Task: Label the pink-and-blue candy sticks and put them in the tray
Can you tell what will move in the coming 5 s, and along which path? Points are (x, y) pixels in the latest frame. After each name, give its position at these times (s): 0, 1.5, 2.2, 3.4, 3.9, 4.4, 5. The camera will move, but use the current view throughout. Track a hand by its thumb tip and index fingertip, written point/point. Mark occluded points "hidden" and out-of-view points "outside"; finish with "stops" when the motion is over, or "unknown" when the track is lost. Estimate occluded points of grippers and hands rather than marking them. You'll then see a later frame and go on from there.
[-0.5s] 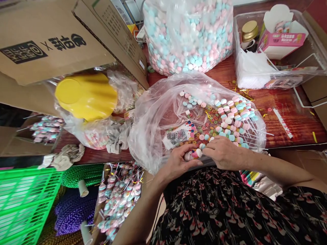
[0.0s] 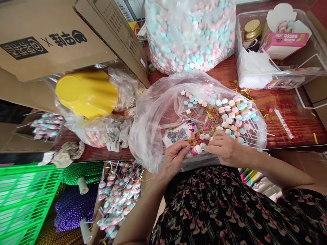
pink-and-blue candy stick in clear wrapper: (196, 150) (191, 150) (195, 153) (183, 139) (185, 146) (190, 149) (194, 147)
left hand: (189, 147)/(192, 150) (199, 157)/(192, 154) (205, 163)/(198, 160) (174, 137)/(184, 133) (183, 144)/(189, 141) (188, 142)/(192, 142) (197, 153)/(196, 156)
right hand: (213, 149)/(208, 155) (206, 148)/(202, 151) (207, 153)/(205, 156) (182, 140)/(186, 143) (182, 140)/(179, 142) (186, 134)/(184, 136) (199, 148)/(201, 149)

